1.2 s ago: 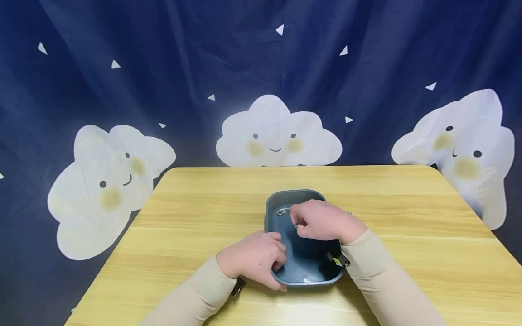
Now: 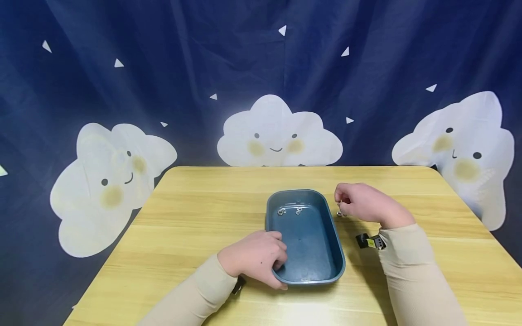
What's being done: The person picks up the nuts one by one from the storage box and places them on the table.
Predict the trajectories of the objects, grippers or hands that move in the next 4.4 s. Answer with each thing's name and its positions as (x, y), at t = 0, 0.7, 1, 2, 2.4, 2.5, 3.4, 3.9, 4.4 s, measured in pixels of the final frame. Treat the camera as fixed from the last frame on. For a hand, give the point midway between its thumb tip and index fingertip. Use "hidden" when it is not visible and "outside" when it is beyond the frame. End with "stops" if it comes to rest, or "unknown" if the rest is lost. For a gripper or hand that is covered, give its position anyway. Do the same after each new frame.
right hand: (340, 205) (335, 212) (333, 214) (332, 213) (335, 206) (336, 204) (317, 202) (298, 209) (294, 217)

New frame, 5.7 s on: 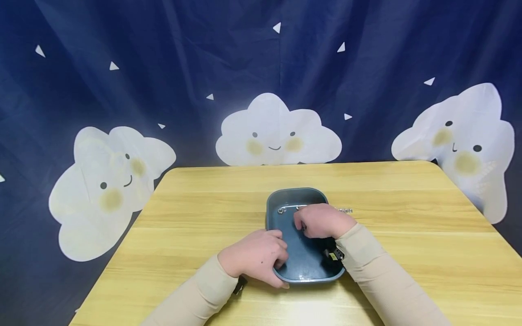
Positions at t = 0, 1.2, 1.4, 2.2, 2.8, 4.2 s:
right hand: (303, 229) (305, 231) (305, 226) (340, 204) (341, 203) (326, 197)

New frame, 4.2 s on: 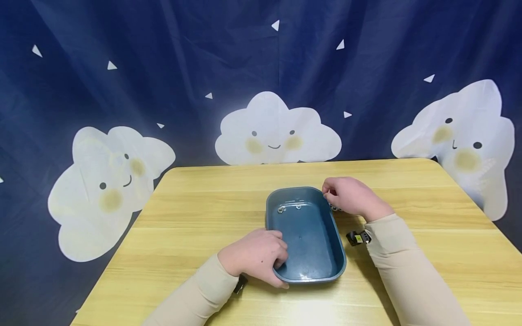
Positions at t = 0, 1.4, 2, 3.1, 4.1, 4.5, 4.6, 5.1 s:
small silver hex nut: (299, 206) hidden hidden hidden (339, 198) (336, 201) stops
right hand: (326, 195) (293, 220) (303, 231) (306, 229) (340, 199) (338, 201) stops

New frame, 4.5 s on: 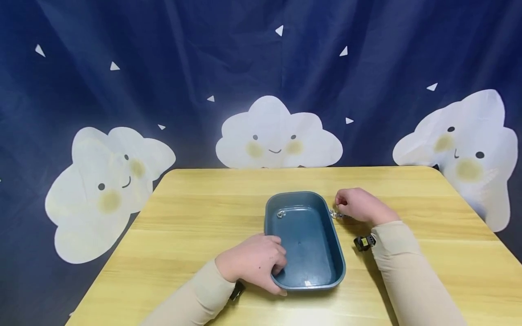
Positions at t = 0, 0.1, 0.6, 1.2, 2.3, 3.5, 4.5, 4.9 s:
right hand: (338, 207) (338, 208) (338, 209) (336, 204) (300, 215) (283, 221) (293, 226) (297, 226)

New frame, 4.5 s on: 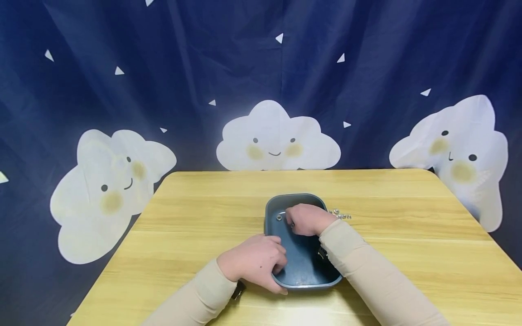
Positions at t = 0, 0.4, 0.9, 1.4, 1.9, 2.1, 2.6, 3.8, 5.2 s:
small silver hex nut: hidden hidden hidden hidden (295, 225) (296, 223) (310, 211) (342, 211) hidden
right hand: (292, 227) (296, 226) (296, 228) (295, 233) (298, 228) (299, 225) (311, 213) (342, 210) (337, 200)

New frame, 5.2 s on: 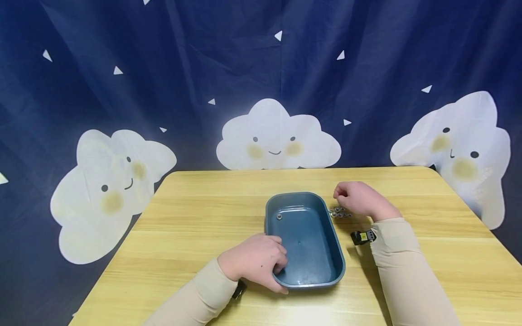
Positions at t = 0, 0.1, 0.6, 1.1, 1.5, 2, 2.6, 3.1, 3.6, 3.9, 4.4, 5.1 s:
small silver hex nut: (279, 216) (279, 216) (279, 216) (279, 216) (279, 216) hidden hidden hidden hidden hidden hidden (306, 214)
right hand: (337, 199) (335, 198) (317, 202) (290, 213) (281, 213) (280, 223) (280, 228) (287, 233) (291, 236) (291, 237) (293, 238) (311, 218)

